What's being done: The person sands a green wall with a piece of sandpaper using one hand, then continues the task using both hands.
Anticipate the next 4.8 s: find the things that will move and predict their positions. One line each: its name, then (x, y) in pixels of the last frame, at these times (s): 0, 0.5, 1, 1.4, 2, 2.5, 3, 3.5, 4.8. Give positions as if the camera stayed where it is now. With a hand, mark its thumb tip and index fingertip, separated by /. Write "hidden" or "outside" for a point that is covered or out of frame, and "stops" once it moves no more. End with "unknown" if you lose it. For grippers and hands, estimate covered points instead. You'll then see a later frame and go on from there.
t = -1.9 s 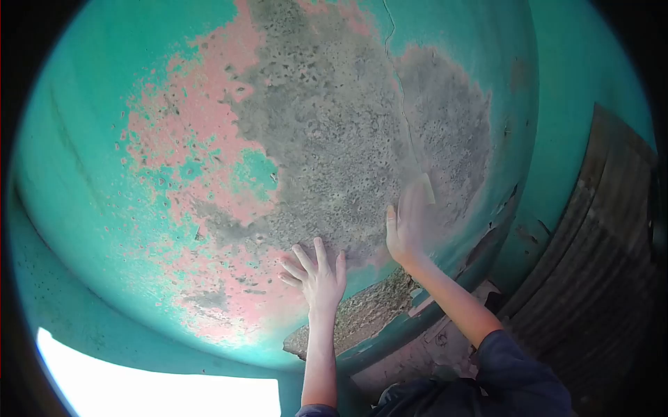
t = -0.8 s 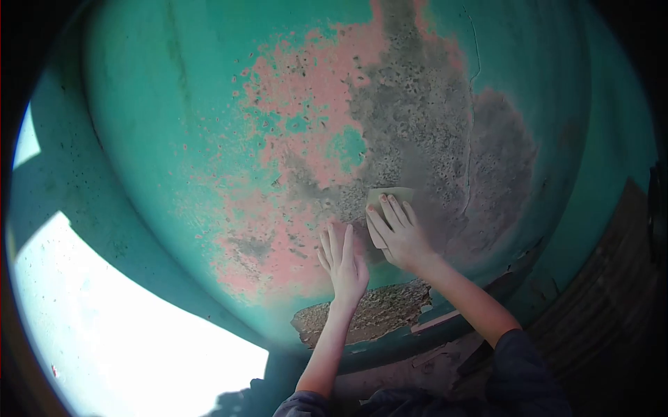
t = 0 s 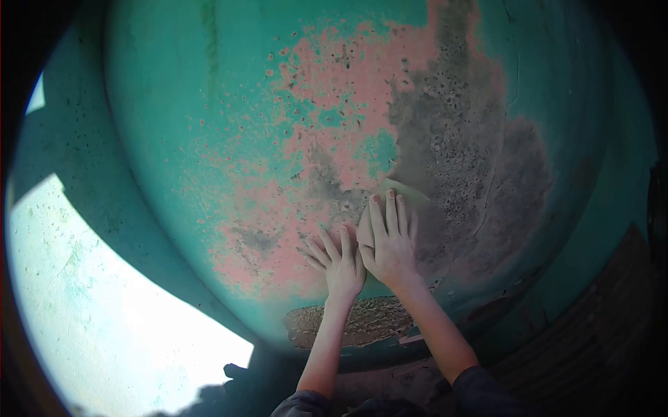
sheet of sandpaper: (392, 206) (391, 198) (392, 197) (394, 197) (406, 200) (403, 193) (400, 200) (415, 187) (409, 196)
left hand: (358, 252)/(340, 226) (361, 258)/(343, 231) (363, 255)/(345, 232) (363, 255)/(345, 232) (354, 220)/(336, 193) unknown

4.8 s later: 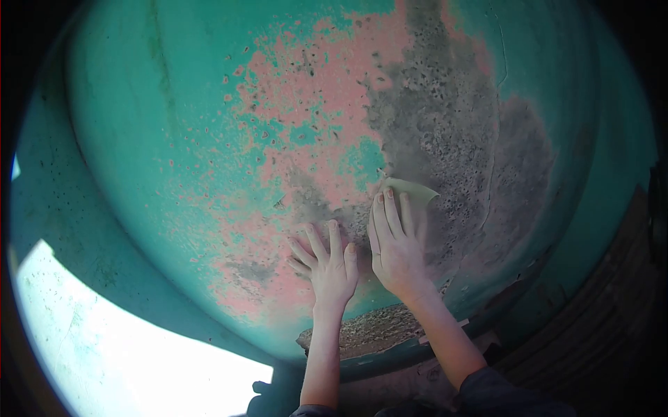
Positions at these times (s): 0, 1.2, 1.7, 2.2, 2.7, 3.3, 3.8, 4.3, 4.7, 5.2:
sheet of sandpaper: (405, 204) (386, 214) (374, 205) (399, 215) (436, 249) (429, 236) (467, 239) (497, 243) (498, 237) (494, 229)
right hand: (374, 235)/(378, 197) (360, 247)/(358, 212) (350, 239)/(343, 201) (375, 248)/(371, 211) (418, 273)/(421, 247) (431, 255)/(434, 224) (461, 258)/(467, 234) (486, 258)/(497, 239) (481, 260)/(485, 236) (480, 255)/(482, 228)

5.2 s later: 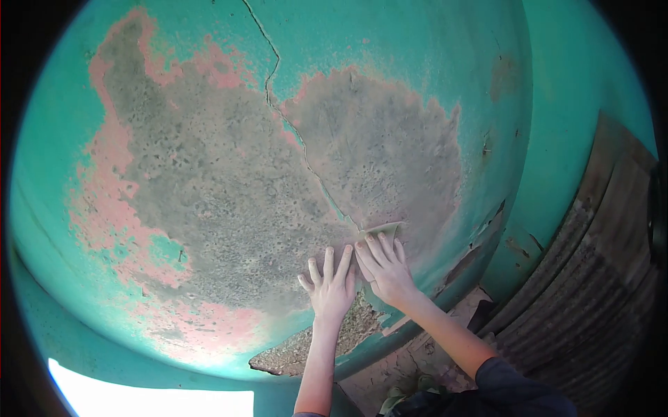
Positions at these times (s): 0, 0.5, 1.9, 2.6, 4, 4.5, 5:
sheet of sandpaper: (381, 237) (386, 216) (298, 243) (271, 201) (121, 178) (122, 179) (150, 191)
left hand: (354, 273)/(347, 250) (314, 285)/(297, 261) (249, 274)/(240, 247) (254, 265)/(243, 243) (218, 273)/(190, 253) stops
right hand: (370, 271)/(359, 244) (370, 247)/(370, 212) (295, 276)/(275, 247) (271, 244)/(243, 210) (148, 224)/(108, 198) (149, 223)/(111, 196) (174, 233)/(138, 205)

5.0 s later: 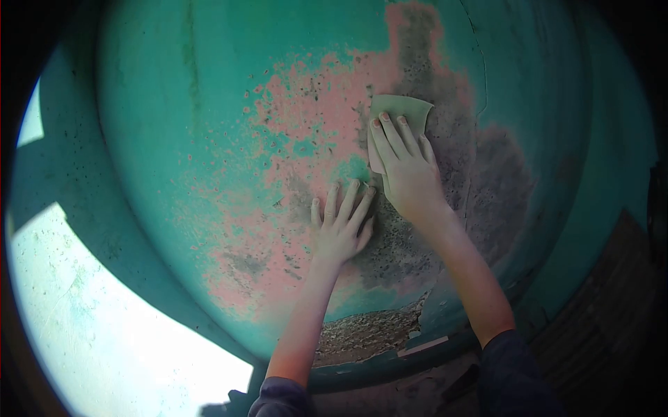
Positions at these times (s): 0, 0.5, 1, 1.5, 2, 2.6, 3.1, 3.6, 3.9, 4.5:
sheet of sandpaper: (398, 123) (406, 137) (414, 198) (422, 201) (442, 222) (417, 270) (431, 263) (470, 256) (473, 266) (506, 245)
left hand: (368, 217)/(370, 190) (368, 217)/(370, 190) (370, 218)/(371, 189) (370, 222)/(371, 194) (371, 223)/(372, 196) (374, 226)/(370, 197) (386, 238)/(372, 206) (453, 258)/(449, 229) (467, 260)/(462, 232) (457, 267)/(451, 242)
right hand: (386, 163)/(379, 124) (395, 172)/(388, 136) (402, 229)/(396, 198) (406, 233)/(404, 198) (417, 248)/(423, 217) (398, 293)/(407, 268) (423, 281)/(437, 256) (453, 274)/(465, 253) (460, 280)/(469, 261) (491, 248)/(502, 237)

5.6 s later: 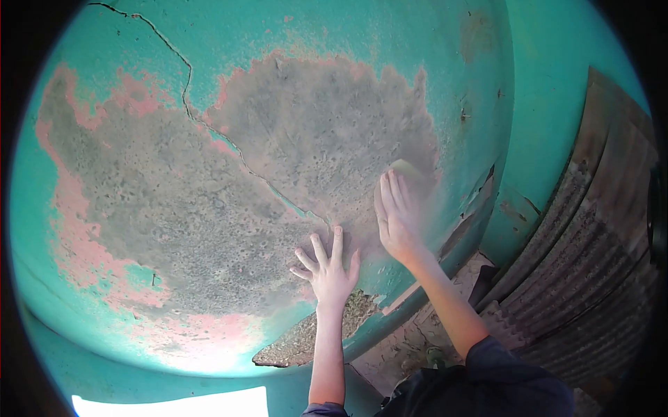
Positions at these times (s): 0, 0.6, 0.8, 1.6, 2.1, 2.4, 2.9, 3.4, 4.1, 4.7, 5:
sheet of sandpaper: (403, 181) (348, 232) (338, 235) (316, 303) (285, 308) (336, 308) (324, 299) (308, 308) (289, 319) (309, 305) (288, 318)
left hand: (359, 255)/(334, 229) (331, 291)/(297, 276) (310, 309)/(275, 298) (263, 336)/(229, 331) (268, 331)/(231, 326) (263, 332)/(233, 327) (260, 328)/(232, 328) stops
right hand: (381, 213)/(385, 177) (337, 261)/(331, 232) (322, 260)/(321, 230) (312, 315)/(304, 295) (279, 322)/(278, 300) (316, 309)/(333, 292) (302, 307)/(322, 288) unknown

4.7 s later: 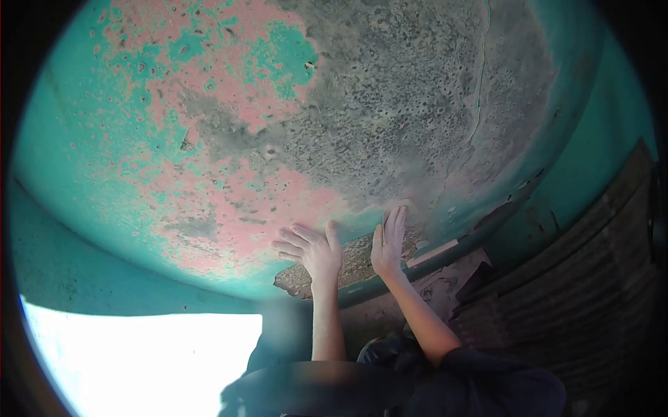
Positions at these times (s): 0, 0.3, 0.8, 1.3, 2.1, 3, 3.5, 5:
sheet of sandpaper: (397, 215) (367, 225) (380, 223) (398, 221) hidden (426, 186) (416, 208) (385, 180)
right hand: (372, 232)/(391, 211) (345, 243)/(366, 220) (356, 237)/(378, 218) (369, 232)/(389, 213) unknown

